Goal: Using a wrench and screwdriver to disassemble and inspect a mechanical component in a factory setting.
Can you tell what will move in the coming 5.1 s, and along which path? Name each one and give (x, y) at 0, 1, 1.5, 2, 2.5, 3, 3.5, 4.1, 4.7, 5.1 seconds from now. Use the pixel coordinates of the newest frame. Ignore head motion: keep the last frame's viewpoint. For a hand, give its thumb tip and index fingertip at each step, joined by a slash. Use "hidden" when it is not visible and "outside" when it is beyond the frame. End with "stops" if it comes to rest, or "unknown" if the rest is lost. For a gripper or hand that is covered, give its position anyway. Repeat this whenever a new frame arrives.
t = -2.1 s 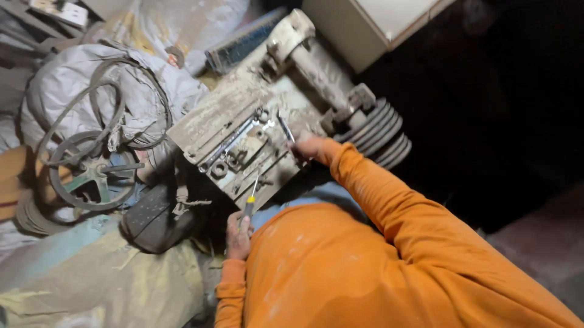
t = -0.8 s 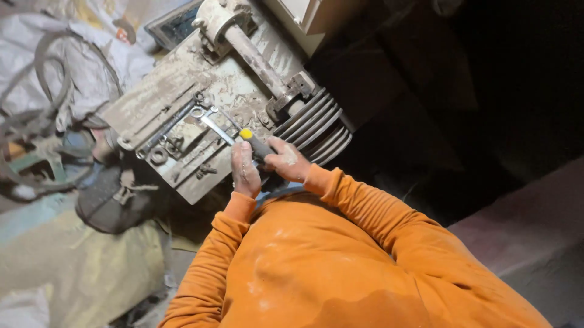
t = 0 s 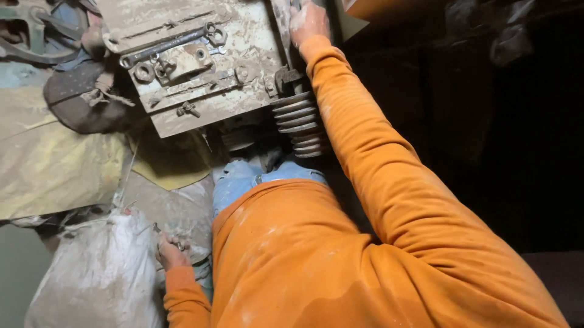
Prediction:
yellow and grey screwdriver: (296, 5) (276, 15) outside (290, 45) (299, 35) (310, 9) (313, 7) outside (320, 1) outside
silver combination wrench: (164, 237) (254, 140) (269, 132) (270, 137) (273, 135) (278, 138) stops
left hand: (157, 234)/(166, 241) (255, 160)/(238, 140) (267, 152)/(268, 145) (270, 154)/(269, 148) (279, 162)/(269, 163) (281, 167)/(269, 169) stops
right hand: (291, 10)/(298, 7) (279, 30)/(283, 25) (296, 3)/outside (293, 23)/(298, 9) (314, 24)/(314, 14) (323, 16)/(323, 6) (323, 23)/(322, 14) (308, 3)/(297, 1) (323, 7)/(330, 2) (318, 8)/(322, 2)

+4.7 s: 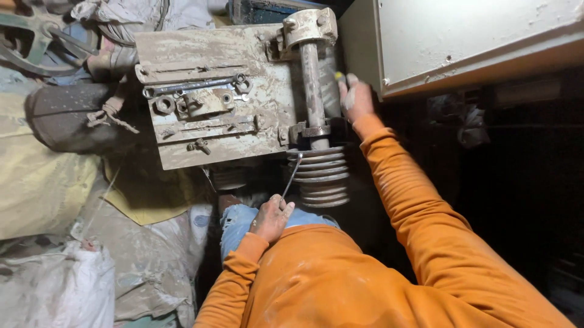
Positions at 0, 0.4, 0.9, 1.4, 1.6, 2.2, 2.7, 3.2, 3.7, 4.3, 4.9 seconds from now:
yellow and grey screwdriver: (339, 77) (331, 69) (355, 75) (343, 69) (330, 75) (336, 59) (305, 65) (305, 79) (273, 59) (270, 53) (275, 71)
silver combination wrench: (291, 179) (293, 182) (291, 183) (290, 179) (290, 179) (290, 178) (278, 179) (241, 165) (177, 145) (146, 133) (147, 130)
left hand: (292, 206)/(283, 211) (293, 208)/(282, 213) (293, 208)/(282, 213) (293, 206)/(281, 212) (293, 205)/(281, 211) (291, 203)/(279, 210) (280, 205)/(270, 211) (247, 189)/(235, 197) (180, 169)/(170, 178) (146, 154)/(137, 164) (146, 153)/(138, 161)
right hand: (341, 81)/(346, 78) (335, 81)/(337, 76) (355, 81)/(342, 85) (349, 84)/(334, 89) (343, 82)/(331, 89) (346, 78)/(340, 72) (312, 78)/(315, 64) (311, 98)/(321, 89) (271, 67)/(284, 70) (265, 62)/(278, 66) (267, 81)/(279, 88)

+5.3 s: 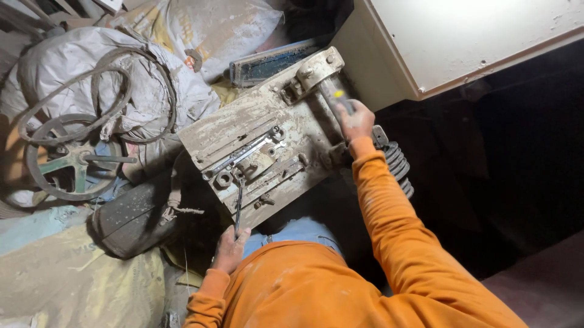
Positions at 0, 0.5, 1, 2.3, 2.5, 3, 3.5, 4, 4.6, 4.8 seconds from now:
yellow and grey screwdriver: (339, 94) (335, 94) (361, 77) (300, 154) (362, 143) (419, 136) (412, 176) (428, 199) (421, 203) (400, 205)
silver combination wrench: (238, 210) (240, 210) (234, 212) (239, 197) (258, 186) (320, 176) (384, 178) (368, 188) (430, 195) (427, 179)
left hand: (247, 229)/(238, 239) (250, 231)/(243, 239) (244, 233)/(238, 244) (246, 214)/(241, 225) (263, 204)/(257, 212) (322, 192)/(315, 203) (384, 184)/(399, 185) (381, 202)/(388, 198) (428, 216)/(430, 204) (412, 218)/(404, 208)
right hand: (339, 104)/(348, 99) (332, 108)/(340, 96) (351, 90)/(359, 82) (307, 165)/(310, 159) (379, 147)/(373, 138) (435, 146)/(424, 145) (423, 192)/(410, 190) (446, 229)/(434, 216) (435, 232)/(421, 215) (432, 206)/(428, 200)

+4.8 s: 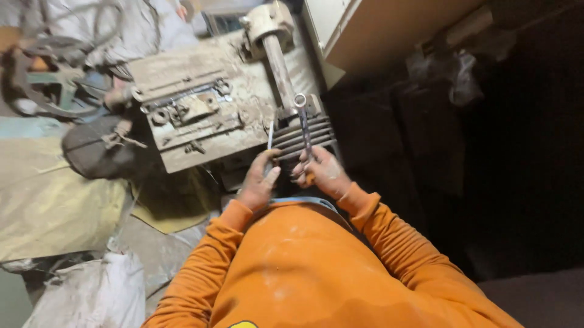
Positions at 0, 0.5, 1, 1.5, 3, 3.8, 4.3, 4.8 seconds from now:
yellow and grey screwdriver: (269, 153) (263, 180) (258, 182) (230, 184) (221, 133) (191, 122) (190, 123) (185, 128)
silver combination wrench: (306, 135) (335, 155) (335, 148) (331, 183) (264, 146) (264, 138) (267, 137) (261, 132)
left hand: (276, 168)/(277, 159) (262, 184)/(261, 181) (257, 183)/(255, 187) (241, 184)/(239, 192) (226, 139)/(222, 135) (197, 128)/(191, 122) (195, 130)/(191, 127) (189, 134)/(185, 130)
right hand: (306, 165)/(304, 158) (343, 162)/(342, 160) (337, 145)/(337, 139) (341, 173)/(341, 174) (262, 146)/(255, 154) (260, 135)/(249, 138) (265, 134)/(253, 142) (256, 127)/(243, 130)

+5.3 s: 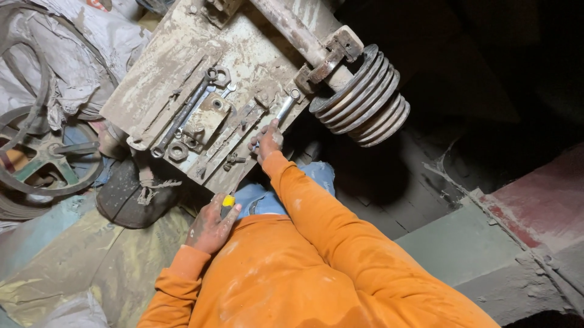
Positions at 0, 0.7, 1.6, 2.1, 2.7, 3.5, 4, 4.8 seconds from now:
yellow and grey screwdriver: (228, 201) (239, 195) (231, 174) (242, 141) (239, 95) stops
silver combination wrench: (280, 116) (291, 122) (285, 123) (247, 76) (249, 64) stops
grooved pulley with steel shaft: (360, 96) (360, 96) (360, 96) (360, 96) (360, 96) (360, 96) (345, 102) (335, 106)
left hand: (239, 207)/(229, 199) (248, 202)/(240, 195) (236, 184)/(227, 168) (242, 157)/(231, 138) (244, 110)/(231, 89) (235, 122)/(222, 108) (291, 114)/(300, 114) (268, 121)/(292, 125)
right hand: (276, 118)/(262, 129) (290, 127)/(289, 144) (282, 131)/(283, 140) (254, 110)/(254, 91) (331, 195)/(335, 188) (357, 141)/(371, 126) (344, 80)/(361, 69) (298, 131)/(329, 106)

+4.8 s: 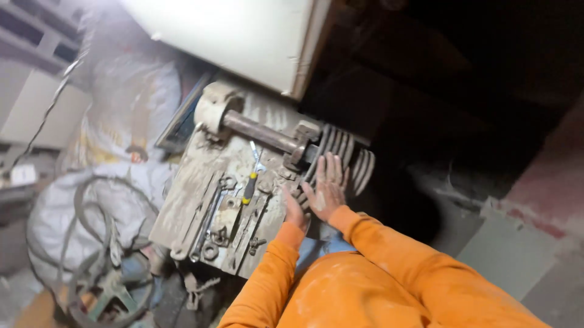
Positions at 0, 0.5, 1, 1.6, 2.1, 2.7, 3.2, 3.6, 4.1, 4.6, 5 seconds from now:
grooved pulley with steel shaft: (338, 162) (335, 172) (348, 165) (339, 159) (345, 158) (340, 155) (335, 149) (344, 152) (346, 146) (352, 154) (347, 157)
left hand: (284, 185)/(306, 186) (293, 182)/(305, 186) (296, 180)/(316, 181) (310, 172)/(307, 178) (318, 176)/(319, 176) (290, 193)/(303, 200) (298, 189)/(312, 196) (335, 189)/(313, 169) (365, 174)/(368, 150) (379, 138)/(367, 136) (325, 236)/(328, 207)
right hand: (306, 184)/(325, 159) (331, 148)/(340, 132) (324, 178)/(343, 152) (362, 137)/(366, 139) (373, 149)/(378, 149) (317, 204)/(329, 182) (321, 197)/(335, 175) (371, 158)/(389, 151) (381, 150)/(388, 148) (376, 143)/(380, 141) (349, 211)/(357, 193)

